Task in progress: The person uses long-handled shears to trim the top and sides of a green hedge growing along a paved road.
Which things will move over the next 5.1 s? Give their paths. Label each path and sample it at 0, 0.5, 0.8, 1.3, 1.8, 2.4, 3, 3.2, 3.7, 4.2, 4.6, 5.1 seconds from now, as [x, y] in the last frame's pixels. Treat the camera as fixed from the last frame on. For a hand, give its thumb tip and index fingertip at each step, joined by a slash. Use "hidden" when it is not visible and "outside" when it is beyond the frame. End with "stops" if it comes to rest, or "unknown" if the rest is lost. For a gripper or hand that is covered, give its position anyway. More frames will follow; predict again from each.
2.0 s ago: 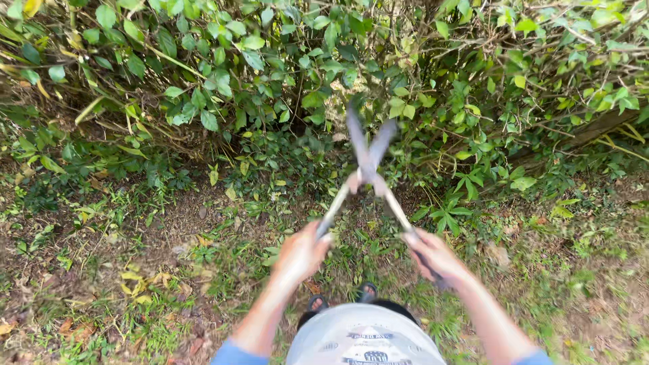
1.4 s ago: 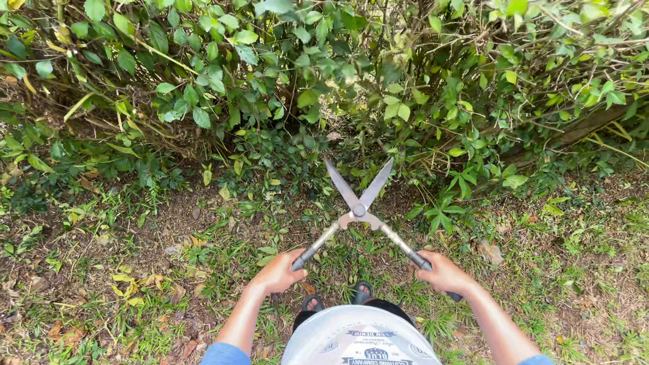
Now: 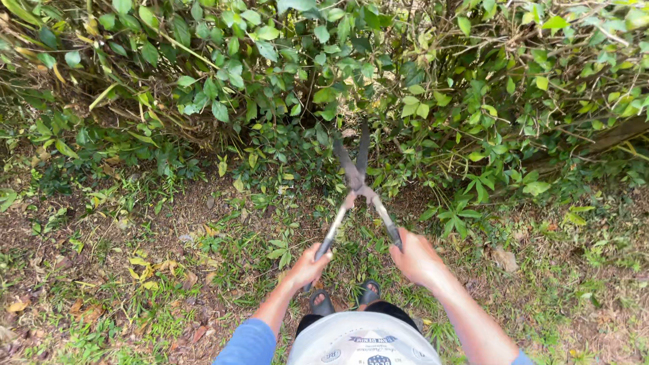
long-handled hedge shears: [357, 186] [351, 211] [362, 197] [365, 183] [370, 181] [388, 173] [378, 179] [372, 195] [377, 167] [376, 223] [357, 186] [350, 191]
left hand: [329, 255]/[329, 254] [325, 261]/[318, 264] [324, 260]/[318, 257] [346, 250]/[335, 234] [332, 259]/[329, 242] [354, 244]/[360, 245] [340, 241]/[336, 233] [329, 252]/[324, 246] [360, 230]/[350, 229] [346, 276]/[341, 275] [339, 239]/[335, 247] [357, 237]/[344, 243]
right hand: [389, 252]/[394, 239] [389, 257]/[388, 258] [404, 268]/[404, 250] [390, 249]/[394, 238] [405, 259]/[403, 250] [417, 255]/[417, 246] [414, 260]/[414, 241] [415, 266]/[414, 252] [399, 230]/[394, 226] [427, 267]/[423, 262] [411, 218]/[413, 226] [392, 221]/[394, 228]

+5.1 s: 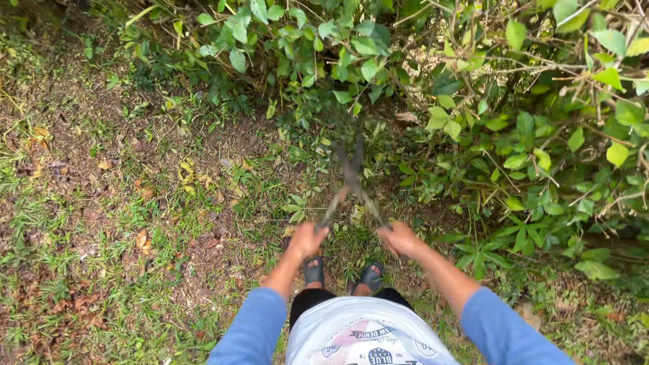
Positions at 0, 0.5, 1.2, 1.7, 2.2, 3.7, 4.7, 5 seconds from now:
long-handled hedge shears: [351, 181] [327, 204] [292, 203] [269, 149] [281, 137] [310, 167] [378, 223] [423, 197]
left hand: [332, 231]/[323, 230] [281, 257]/[278, 262] [247, 243]/[245, 247] [240, 206]/[246, 217] [275, 179]/[280, 191] [255, 223]/[253, 215] [311, 239]/[306, 237] [375, 236]/[368, 224]
right hand: [381, 231]/[381, 238] [378, 256]/[380, 257] [325, 258]/[334, 255] [289, 185]/[303, 181] [296, 178]/[307, 180] [311, 248]/[322, 237] [391, 299]/[391, 307] [400, 250]/[396, 259]

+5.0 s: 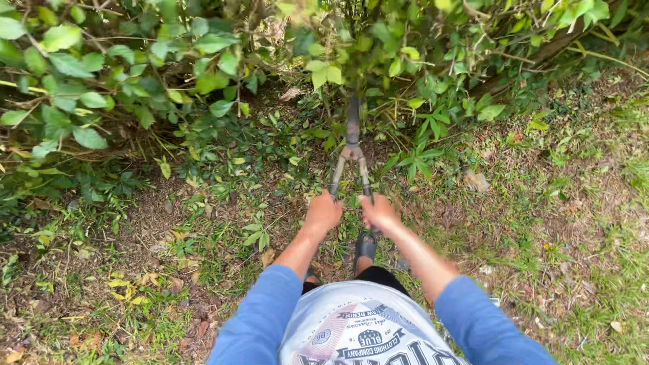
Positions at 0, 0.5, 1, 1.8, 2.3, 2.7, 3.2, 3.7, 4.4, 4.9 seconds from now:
long-handled hedge shears: [352, 147] [379, 188] [396, 174] [391, 189] [391, 194] [381, 162] [394, 188] [353, 177] [366, 188] [383, 46]
left hand: [339, 206]/[326, 200] [351, 245]/[341, 243] [365, 230]/[352, 223] [358, 245]/[348, 240] [358, 253]/[351, 246] [380, 225]/[371, 223] [361, 253]/[353, 246] [339, 234]/[329, 230] [322, 255]/[317, 256] [353, 164]/[352, 169]
right hand: [365, 201]/[368, 210] [429, 234]/[426, 238] [446, 224]/[443, 218] [455, 228]/[446, 216] [452, 234]/[445, 222] [418, 217]/[416, 205] [452, 213]/[450, 213] [404, 212]/[405, 207] [404, 240]/[403, 236] [375, 149]/[379, 165]

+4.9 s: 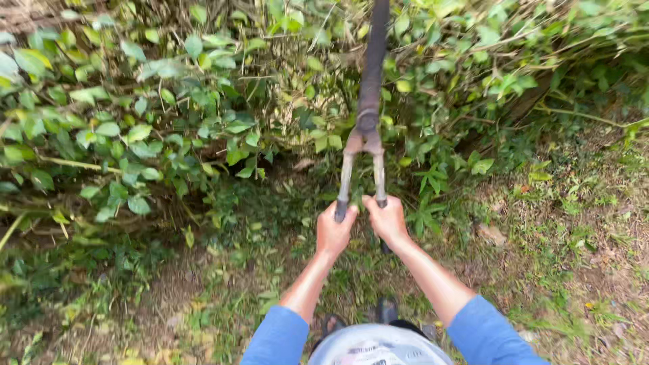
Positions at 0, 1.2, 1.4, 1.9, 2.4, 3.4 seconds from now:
long-handled hedge shears: [367, 123] [296, 174] [285, 175] [113, 43] [205, 34] [443, 105]
left hand: [353, 216]/[352, 221] [290, 251]/[285, 264] [257, 284]/[257, 289] [157, 192]/[172, 188] [180, 164]/[206, 162] [386, 215]/[383, 208]
right hand: [372, 203]/[376, 216] [351, 227]/[361, 233] [368, 235]/[381, 244] [251, 131]/[249, 148] [331, 110]/[320, 129] [433, 208]/[436, 219]

